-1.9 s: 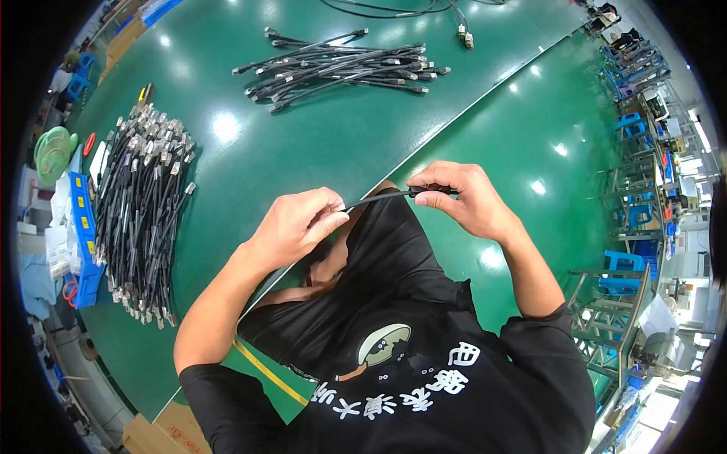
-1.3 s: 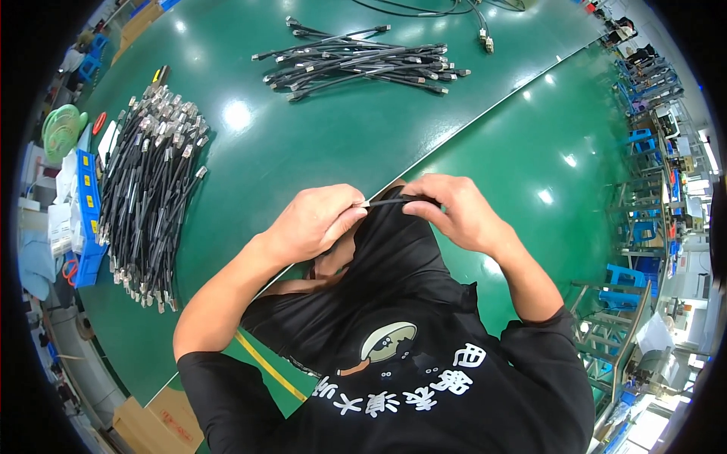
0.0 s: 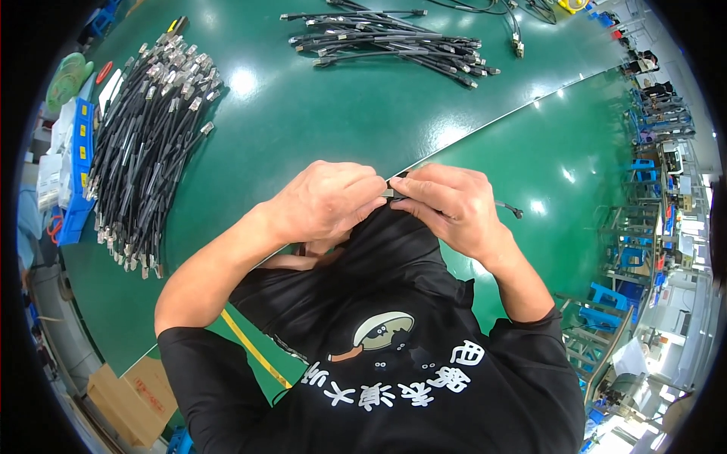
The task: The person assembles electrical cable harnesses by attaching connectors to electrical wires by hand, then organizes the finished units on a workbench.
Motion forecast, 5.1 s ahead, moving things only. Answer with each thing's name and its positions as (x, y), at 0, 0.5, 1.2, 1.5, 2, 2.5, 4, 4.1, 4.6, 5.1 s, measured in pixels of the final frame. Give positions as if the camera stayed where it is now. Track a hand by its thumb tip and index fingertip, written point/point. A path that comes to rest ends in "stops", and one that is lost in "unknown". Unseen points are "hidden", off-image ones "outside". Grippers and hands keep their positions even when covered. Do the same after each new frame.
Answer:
short black cable with metal plugs: (449, 201) (449, 202) (437, 189) (453, 187) (449, 188) (447, 195) hidden hidden hidden hidden
short black cable with metal plugs: hidden hidden hidden hidden hidden hidden (261, 104) (295, 98) (415, 193) (419, 198)
left hand: (379, 204)/(362, 198) (377, 205)/(366, 199) (381, 177)/(369, 201) (386, 179)/(371, 201) (385, 173)/(373, 196) (386, 190)/(371, 210) (407, 185)/(396, 183) (400, 179)/(395, 168) (391, 183)/(393, 168) (358, 164)/(359, 145)
right hand: (402, 207)/(396, 183) (400, 207)/(397, 181) (396, 192)/(402, 173) (400, 191)/(407, 171) (399, 192)/(408, 169) (395, 204)/(403, 189) (272, 117)/(268, 101) (311, 115)/(307, 103) (424, 200)/(415, 205) (398, 193)/(392, 194)

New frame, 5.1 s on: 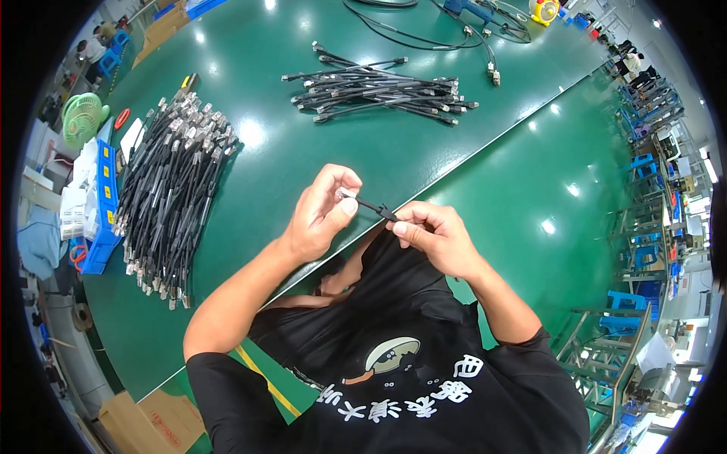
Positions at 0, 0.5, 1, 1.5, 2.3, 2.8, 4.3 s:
short black cable with metal plugs: (413, 229) (431, 245) (439, 229) (443, 224) (440, 222) (443, 224) (449, 232)
left hand: (358, 205)/(358, 189) (371, 223)/(365, 220) (374, 231)/(371, 224) (374, 236)/(364, 229) (381, 235)/(368, 232) (375, 229)/(366, 225) (389, 235)/(382, 249)
right hand: (395, 227)/(390, 229) (400, 227)/(392, 239) (392, 232)/(391, 218) (393, 236)/(392, 215) (396, 235)/(393, 212) (394, 230)/(397, 215) (400, 240)/(407, 226)

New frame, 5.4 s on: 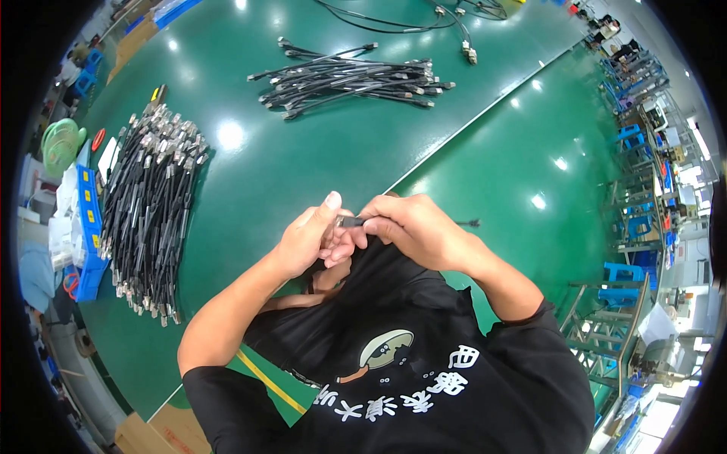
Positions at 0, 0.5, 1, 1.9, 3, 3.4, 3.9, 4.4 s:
short black cable with metal plugs: (411, 222) (436, 211) (423, 218) (426, 218) (432, 213) (429, 218) (428, 221) (432, 148)
left hand: (338, 194)/(356, 241) (356, 216)/(353, 232) (358, 234)/(354, 230) (358, 238)/(345, 236) (358, 217)/(353, 237) (360, 220)/(354, 237) (361, 225)/(353, 240) (305, 165)/(310, 184)
right hand: (371, 230)/(364, 214) (386, 219)/(385, 205) (379, 234)/(374, 217) (378, 237)/(374, 215) (375, 227)/(379, 209) (382, 231)/(384, 214) (378, 235)/(375, 215) (407, 148)/(405, 144)

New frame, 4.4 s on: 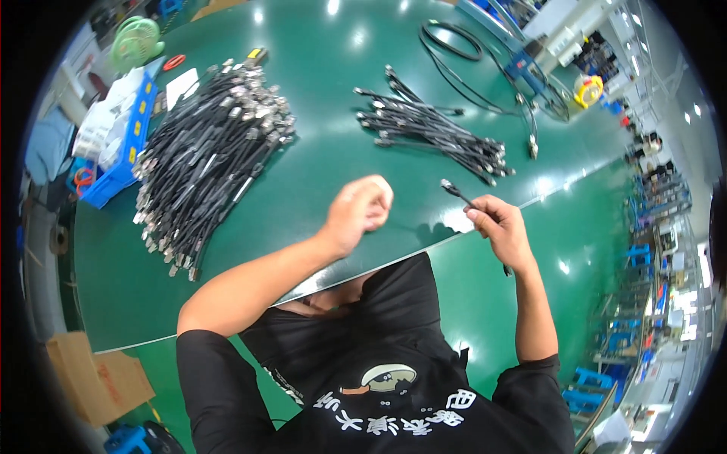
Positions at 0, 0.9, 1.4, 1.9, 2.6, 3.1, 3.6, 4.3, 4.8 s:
short black cable with metal plugs: hidden hidden (231, 197) (435, 197) (469, 266) (469, 273) (469, 275) (468, 278) (473, 273)
left hand: (385, 193)/(382, 211) (430, 254)/(426, 246) (427, 251)/(433, 246) (401, 195)/(408, 209) (399, 232)/(387, 247) (404, 257)/(397, 262) (405, 267)/(408, 260) (406, 273)/(404, 266) (405, 275)/(406, 266)
right hand: (467, 214)/(465, 210) (227, 193)/(220, 186) (233, 201)/(222, 191) (425, 201)/(421, 190) (456, 269)/(458, 254) (437, 276)/(436, 258) (426, 276)/(426, 255) stops

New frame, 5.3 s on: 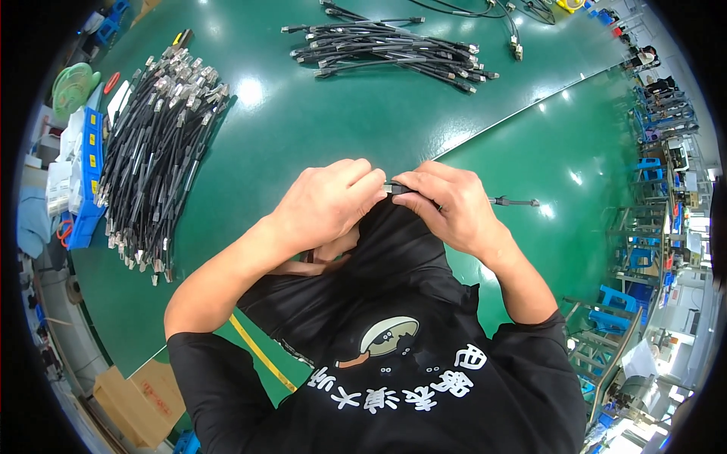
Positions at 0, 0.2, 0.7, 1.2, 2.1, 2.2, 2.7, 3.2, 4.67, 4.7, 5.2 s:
short black cable with metal plugs: (461, 196) (453, 199) (463, 201) (475, 199) (472, 182) (479, 176) (449, 164) (461, 193) (454, 210) (459, 207) (458, 196)
left hand: (379, 195)/(370, 188) (376, 209)/(362, 202) (380, 214)/(368, 209) (385, 193)/(378, 211) (380, 180)/(398, 187) (380, 189)/(400, 194) (377, 190)/(386, 185) (368, 188)/(364, 191) (377, 214)/(374, 210) (376, 214)/(374, 209) (384, 190)/(373, 210)
right hand: (402, 201)/(401, 181) (397, 208)/(402, 190) (403, 215)/(408, 195) (405, 206)/(409, 189) (520, 140)/(509, 143) (557, 137)/(541, 137) (510, 160)/(534, 131) (434, 199)/(435, 186) (402, 221)/(401, 196) (402, 218)/(401, 194) (401, 204)/(402, 183)

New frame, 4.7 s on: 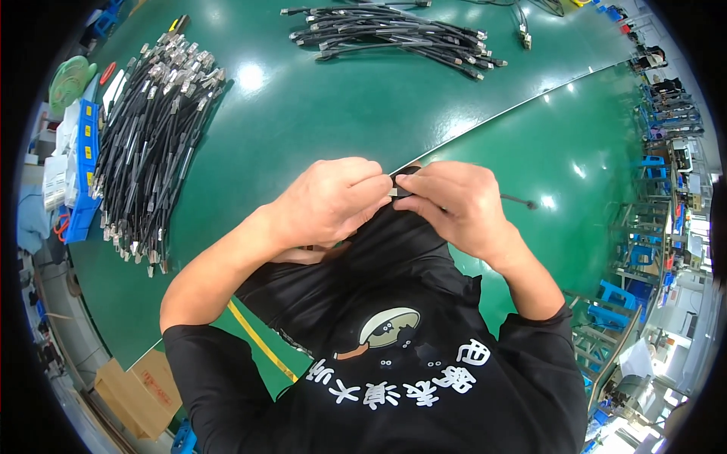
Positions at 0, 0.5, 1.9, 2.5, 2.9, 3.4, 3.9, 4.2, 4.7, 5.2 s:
short black cable with metal plugs: (463, 195) (463, 183) (458, 44) hidden hidden hidden hidden hidden hidden hidden
short black cable with metal plugs: hidden hidden hidden (172, 179) (264, 67) (453, 164) (470, 190) stops
left hand: (377, 201)/(375, 196) (385, 176)/(374, 197) (410, 165)/(396, 182) (422, 187)/(416, 178) (393, 148)/(395, 149) (365, 164)/(357, 170) (379, 195)/(366, 202) (380, 192)/(370, 189) (376, 197)/(364, 193) (375, 203)/(370, 199)
right hand: (404, 206)/(403, 181) (403, 190)/(404, 169) (385, 48)/(390, 35) (176, 182)/(161, 181) (270, 86)/(260, 71) (448, 169)/(443, 163) (414, 202)/(409, 181) (402, 200)/(399, 179) (401, 202)/(399, 179) (404, 207)/(400, 184)

